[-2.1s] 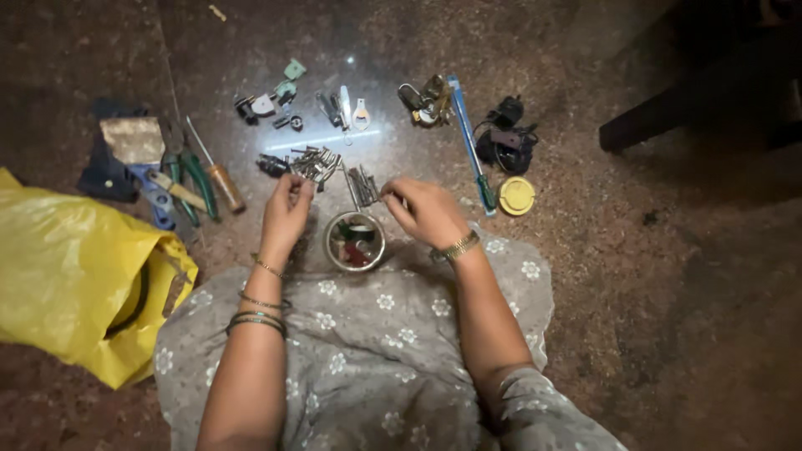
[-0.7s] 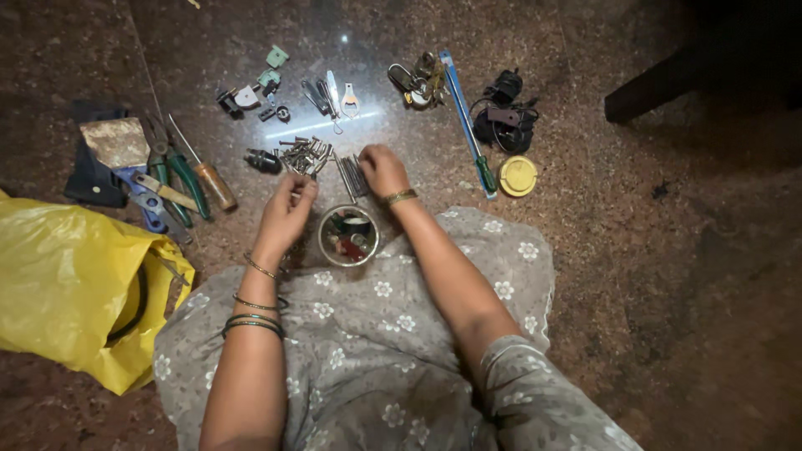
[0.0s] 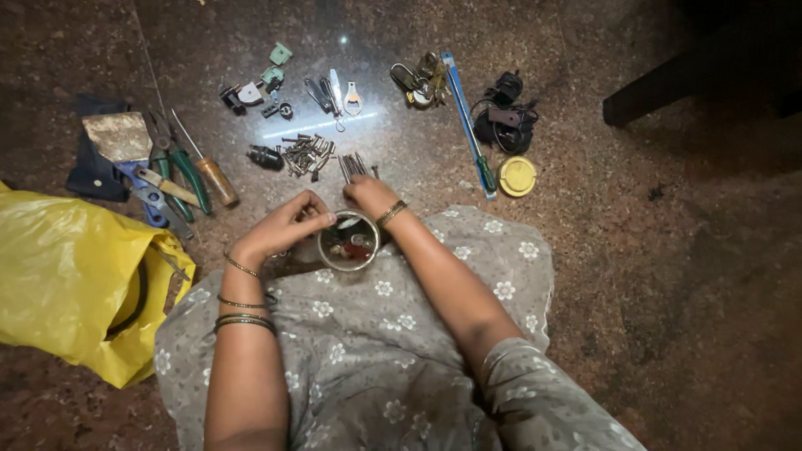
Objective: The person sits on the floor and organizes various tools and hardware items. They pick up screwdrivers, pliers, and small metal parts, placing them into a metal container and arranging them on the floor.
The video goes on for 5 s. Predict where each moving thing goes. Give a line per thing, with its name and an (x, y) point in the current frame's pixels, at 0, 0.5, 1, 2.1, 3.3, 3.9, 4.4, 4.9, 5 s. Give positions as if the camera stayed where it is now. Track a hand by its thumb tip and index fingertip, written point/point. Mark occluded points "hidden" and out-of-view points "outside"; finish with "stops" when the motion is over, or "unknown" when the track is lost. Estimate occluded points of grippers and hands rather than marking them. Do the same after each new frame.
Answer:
right hand: (351, 202)/(352, 198) (360, 216)/(358, 212) (371, 192)/(368, 184) (374, 199)/(374, 194) (375, 178)/(374, 168) (352, 243)/(350, 226) (382, 187)/(384, 180) (376, 194)/(368, 188) (378, 191)/(371, 184)

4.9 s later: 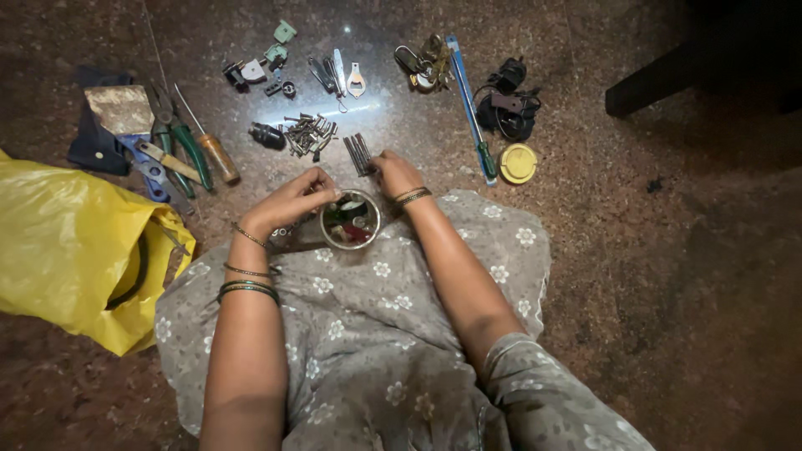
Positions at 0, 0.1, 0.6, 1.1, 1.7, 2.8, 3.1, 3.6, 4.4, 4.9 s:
clear round jar of small hardware: (350, 220) (350, 220) (350, 220) (350, 220) (350, 220) (402, 162) (405, 156) (422, 157) stops
long metal nail: (365, 149) (367, 150) (381, 150) (379, 158) hidden hidden hidden hidden hidden hidden
left hand: (336, 195)/(332, 193) (336, 195)/(332, 193) (335, 194)/(331, 193) (334, 194)/(332, 193) (335, 193)/(331, 191) (271, 137)/(283, 146) (279, 138)/(287, 148) (245, 127)/(261, 127) (227, 123)/(243, 120) (233, 127)/(244, 125)
right hand: (381, 174)/(373, 167) (383, 172)/(376, 165) (387, 164)/(386, 156) (421, 156)/(423, 142) (349, 215)/(348, 193) (397, 201)/(415, 124) (387, 175)/(420, 111) (315, 173)/(318, 141) (326, 83)/(337, 65) (326, 81)/(338, 80)

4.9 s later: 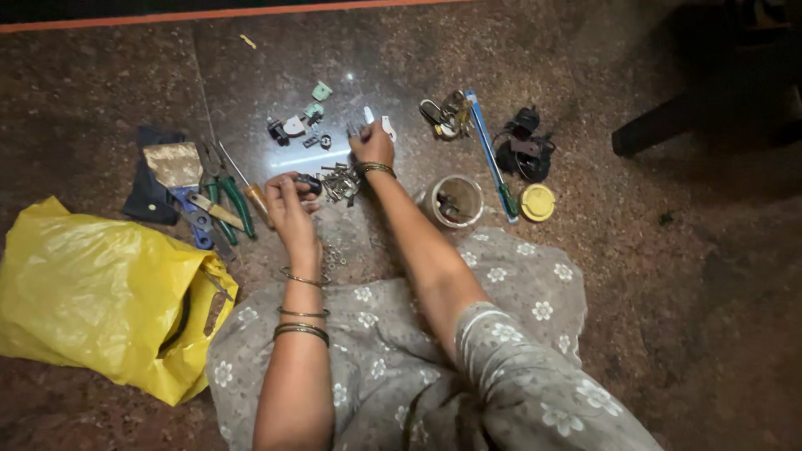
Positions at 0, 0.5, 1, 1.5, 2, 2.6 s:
silver nail clippers: (356, 132) (360, 147) (366, 165) (372, 187) (465, 252) (452, 257)
left hand: (285, 181)/(293, 179) (289, 185)/(295, 184) (297, 180)/(306, 179) (316, 176)/(323, 178) (436, 269)/(432, 258) (418, 266)/(420, 262)
right hand: (356, 136)/(367, 135) (367, 143)/(375, 135) (339, 148)/(356, 135) (386, 173)/(370, 167) (460, 245)/(448, 213) (452, 249)/(439, 228)

